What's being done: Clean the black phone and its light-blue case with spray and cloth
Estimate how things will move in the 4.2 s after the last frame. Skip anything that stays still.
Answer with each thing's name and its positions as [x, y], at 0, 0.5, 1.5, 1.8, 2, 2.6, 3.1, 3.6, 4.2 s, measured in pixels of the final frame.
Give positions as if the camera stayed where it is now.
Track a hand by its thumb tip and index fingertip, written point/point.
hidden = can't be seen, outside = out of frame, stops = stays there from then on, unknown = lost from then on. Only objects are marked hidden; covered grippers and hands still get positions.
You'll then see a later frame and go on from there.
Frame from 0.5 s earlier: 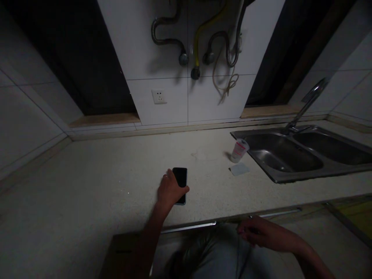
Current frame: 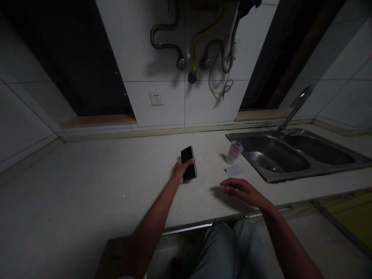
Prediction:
left hand: [193, 159]/[188, 159] [179, 154]/[191, 156] [174, 154]/[193, 155] [175, 154]/[194, 155] [174, 154]/[193, 156] [172, 153]/[192, 156] [181, 150]/[184, 158] [179, 150]/[182, 159] unknown
right hand: [225, 189]/[220, 188] [211, 172]/[208, 171] [195, 162]/[193, 160] [194, 167]/[194, 161] [193, 168]/[193, 160] [193, 168]/[192, 163] [193, 174]/[191, 169] [194, 174]/[192, 169] [194, 170]/[193, 166]

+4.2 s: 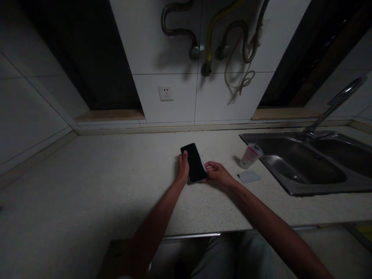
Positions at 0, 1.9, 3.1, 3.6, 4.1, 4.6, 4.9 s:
black-screen phone with white back: [194, 163] [197, 161] [192, 159] [193, 150] [193, 154] [194, 163] [193, 166]
light-blue phone case: [194, 164] [196, 161] [217, 158] [215, 161] [215, 161] [215, 163] [213, 166]
right hand: [204, 175]/[203, 169] [204, 179]/[201, 162] [222, 164]/[222, 165] [220, 171]/[219, 173] [220, 172]/[221, 177] [221, 177]/[222, 174] [224, 182]/[224, 175]

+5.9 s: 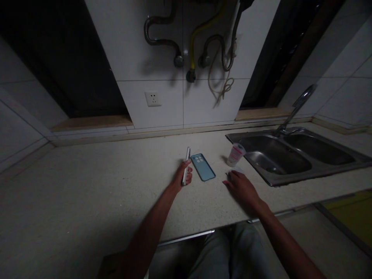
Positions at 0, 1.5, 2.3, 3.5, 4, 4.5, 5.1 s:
small grey cloth: [231, 174] [214, 170] [206, 186] [200, 175] [201, 163] [202, 167] [203, 172]
white and pink cleaner tube: [235, 155] [235, 155] [235, 155] [235, 153] [216, 154] [218, 158] [216, 159]
left hand: [189, 161]/[190, 165] [188, 174]/[175, 163] [191, 175]/[184, 167] [201, 168]/[195, 165] [208, 156]/[206, 156] [200, 158]/[204, 158] [201, 158]/[204, 159]
right hand: [226, 181]/[227, 176] [213, 160]/[212, 162] [206, 183]/[204, 185] [230, 155]/[233, 152] [218, 154]/[217, 152] [222, 155]/[219, 154] [222, 154]/[220, 155]

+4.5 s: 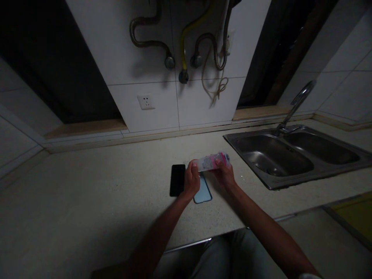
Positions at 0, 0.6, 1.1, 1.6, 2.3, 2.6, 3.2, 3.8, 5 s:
white and pink cleaner tube: [212, 162] [211, 163] [222, 156] [223, 160] [215, 167] [213, 167] [210, 173] [212, 170] [223, 161]
right hand: [216, 160]/[214, 158] [216, 158]/[215, 158] [229, 152]/[227, 151] [220, 160]/[223, 152] [208, 172]/[211, 162] [207, 173]/[210, 162] [203, 181]/[204, 169] [202, 173]/[204, 167] [226, 155]/[226, 156]

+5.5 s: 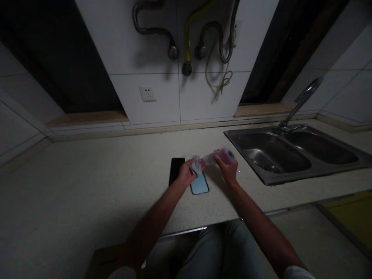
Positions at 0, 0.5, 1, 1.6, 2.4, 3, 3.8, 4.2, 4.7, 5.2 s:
light-blue phone case: [199, 180] [199, 180] [199, 180] [199, 180] [199, 180] [196, 180] [196, 187] [195, 168] stops
small grey cloth: [196, 164] [195, 166] [195, 163] [194, 162] [206, 161] [207, 162] [207, 160] [207, 160] [204, 160] [208, 158]
white and pink cleaner tube: [220, 157] [211, 164] [233, 150] [234, 154] stops
left hand: [194, 160]/[197, 157] [194, 160]/[195, 159] [193, 158]/[196, 156] [198, 161]/[195, 156] [196, 159]/[198, 157] [193, 168]/[191, 162] [192, 171]/[195, 168] [185, 156]/[185, 157] [182, 154]/[193, 157] [183, 155]/[199, 158]
right hand: [215, 154]/[217, 152] [205, 166]/[205, 158] [225, 150]/[230, 148] [235, 156]/[247, 148] [206, 160]/[205, 160] [210, 157]/[210, 156] [205, 160]/[208, 159] [204, 160]/[207, 160] [201, 162]/[202, 161] [209, 156]/[209, 158]

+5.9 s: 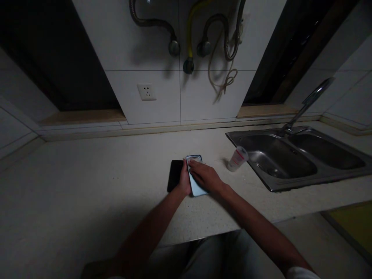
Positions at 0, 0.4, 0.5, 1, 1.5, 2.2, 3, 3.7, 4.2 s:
light-blue phone case: [197, 176] [195, 175] [196, 176] [201, 182] [200, 183] [197, 179] [199, 185] [196, 179] [205, 192]
small grey cloth: [194, 163] [196, 180] [198, 183] [200, 167] [202, 176] [203, 188] [202, 188] [201, 188] hidden
left hand: [187, 160]/[203, 163] [184, 159]/[198, 160] [185, 159]/[200, 160] [193, 162]/[206, 166] [193, 163]/[204, 166] [186, 159]/[201, 162] [193, 162]/[204, 167] [185, 159]/[199, 162] [197, 166]/[209, 176]
right hand: [192, 176]/[186, 174] [198, 198]/[189, 197] [200, 202]/[191, 200] [205, 177]/[198, 172] [194, 171]/[189, 168] [206, 189]/[204, 190] [194, 171]/[191, 172] [203, 190]/[201, 190] [208, 170]/[205, 170]

